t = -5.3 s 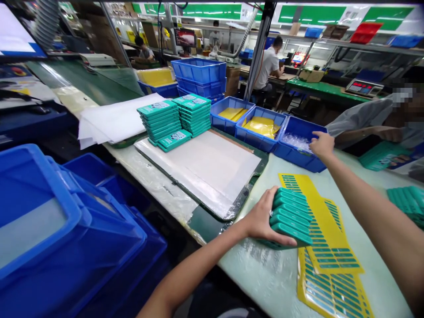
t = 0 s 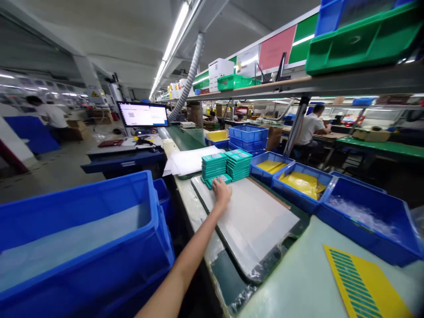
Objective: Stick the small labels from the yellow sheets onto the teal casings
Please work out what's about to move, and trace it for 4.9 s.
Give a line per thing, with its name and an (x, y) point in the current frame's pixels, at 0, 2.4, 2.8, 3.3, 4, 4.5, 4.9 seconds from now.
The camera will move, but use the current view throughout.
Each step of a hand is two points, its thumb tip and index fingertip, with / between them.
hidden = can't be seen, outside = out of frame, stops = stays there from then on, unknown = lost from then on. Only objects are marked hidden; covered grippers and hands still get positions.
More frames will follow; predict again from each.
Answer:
stack of teal casings: (214, 165) (218, 178) (260, 223) outside (343, 290) (360, 288) (374, 288)
left hand: (238, 182)/(232, 179) (214, 172)/(211, 172) (241, 219)/(245, 194) outside/(330, 303) outside/(317, 242) (352, 303)/(331, 245) (346, 290)/(333, 241)

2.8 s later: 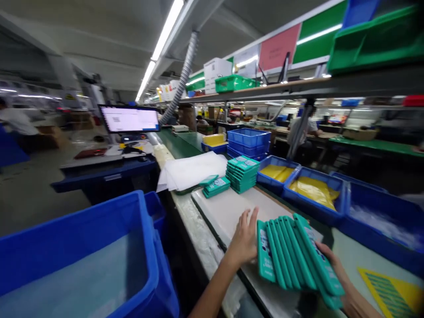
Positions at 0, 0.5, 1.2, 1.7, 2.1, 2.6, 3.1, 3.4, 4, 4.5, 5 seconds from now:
stack of teal casings: (295, 256) outside outside outside outside outside outside outside outside outside outside
left hand: (261, 243)/(262, 211) outside outside/(370, 276) outside/(395, 285) outside/(390, 275) outside/(390, 272) unknown
right hand: (305, 240)/(295, 242) outside outside/(413, 297) outside outside outside outside outside outside outside outside

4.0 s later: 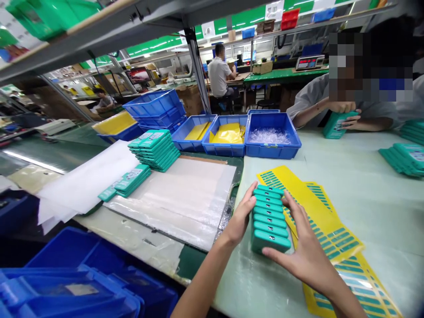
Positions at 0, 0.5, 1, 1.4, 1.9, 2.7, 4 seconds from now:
single teal casing with printed face: hidden hidden (210, 182) (204, 197) stops
left hand: (255, 195)/(259, 181) (257, 193)/(262, 193) (213, 192)/(208, 190) (229, 228)/(225, 193) (281, 252)/(257, 188) (285, 252)/(258, 188) (287, 264)/(258, 190)
right hand: (263, 242)/(285, 194) (262, 240)/(274, 199) (260, 245)/(270, 197) (255, 252)/(268, 194) (345, 223)/(343, 226) (343, 224)/(341, 226) (272, 187)/(280, 190)

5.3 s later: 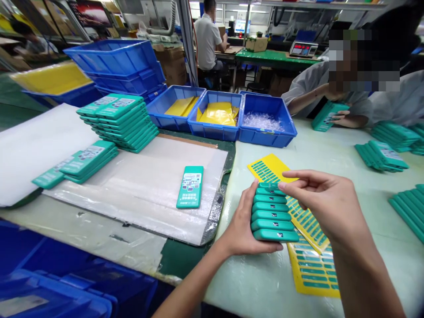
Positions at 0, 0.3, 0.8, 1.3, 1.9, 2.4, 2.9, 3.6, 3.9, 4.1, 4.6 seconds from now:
left hand: (283, 256)/(255, 180) (285, 257)/(256, 180) (286, 256)/(258, 180) (287, 257)/(258, 180) (287, 258)/(259, 180) (286, 258)/(259, 180) (286, 256)/(259, 179) (285, 256)/(259, 179) (283, 266)/(264, 183) (282, 263)/(264, 184) (284, 255)/(258, 179)
right hand: (277, 184)/(283, 175) (276, 184)/(280, 174) (271, 189)/(275, 181) (270, 188)/(274, 180) (275, 184)/(280, 176) (275, 188)/(275, 179) (272, 188)/(275, 179) (273, 182)/(274, 188) (271, 182)/(275, 193) (279, 173)/(276, 181) (308, 165)/(302, 178)

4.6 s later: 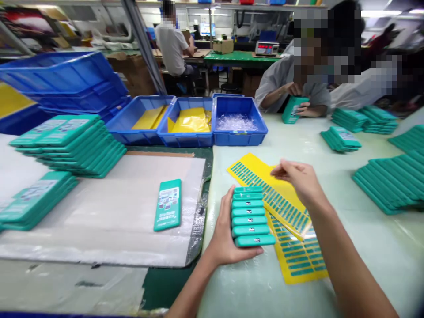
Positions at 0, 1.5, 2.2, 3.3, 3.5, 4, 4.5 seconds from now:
yellow label sheet: (272, 192) (281, 193) (281, 200) stops
small teal label: hidden hidden (307, 207) (243, 199) (245, 198) hidden hidden
small teal label: hidden hidden hidden hidden hidden (282, 191) (245, 208)
left hand: (267, 258)/(234, 186) (265, 251)/(232, 185) (273, 253)/(233, 187) stops
right hand: (278, 164)/(276, 176) (316, 204)/(322, 207) (312, 202)/(318, 200) (247, 195)/(256, 199) (249, 196)/(264, 200) (287, 189)/(295, 186) (250, 206)/(258, 204)

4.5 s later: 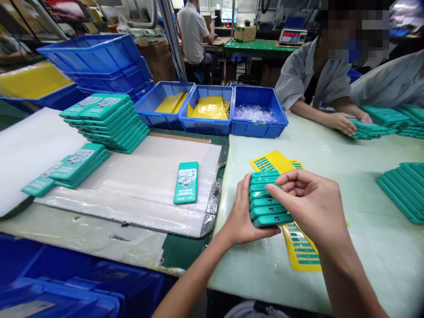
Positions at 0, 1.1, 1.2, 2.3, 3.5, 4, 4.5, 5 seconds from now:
yellow label sheet: (291, 181) (291, 181) (291, 181) (291, 181) (291, 181) (291, 181) (291, 181) (291, 194)
small teal label: hidden hidden hidden hidden (313, 239) (277, 209) (267, 211) hidden
left hand: (284, 237)/(251, 172) (278, 224)/(249, 170) (278, 224)/(250, 169) (282, 237)/(250, 172) (286, 238)/(252, 172) (287, 240)/(251, 173) (285, 239)/(252, 172) (281, 231)/(250, 170)
right hand: (268, 186)/(275, 186) (319, 225)/(318, 221) (319, 227)/(317, 221) unknown

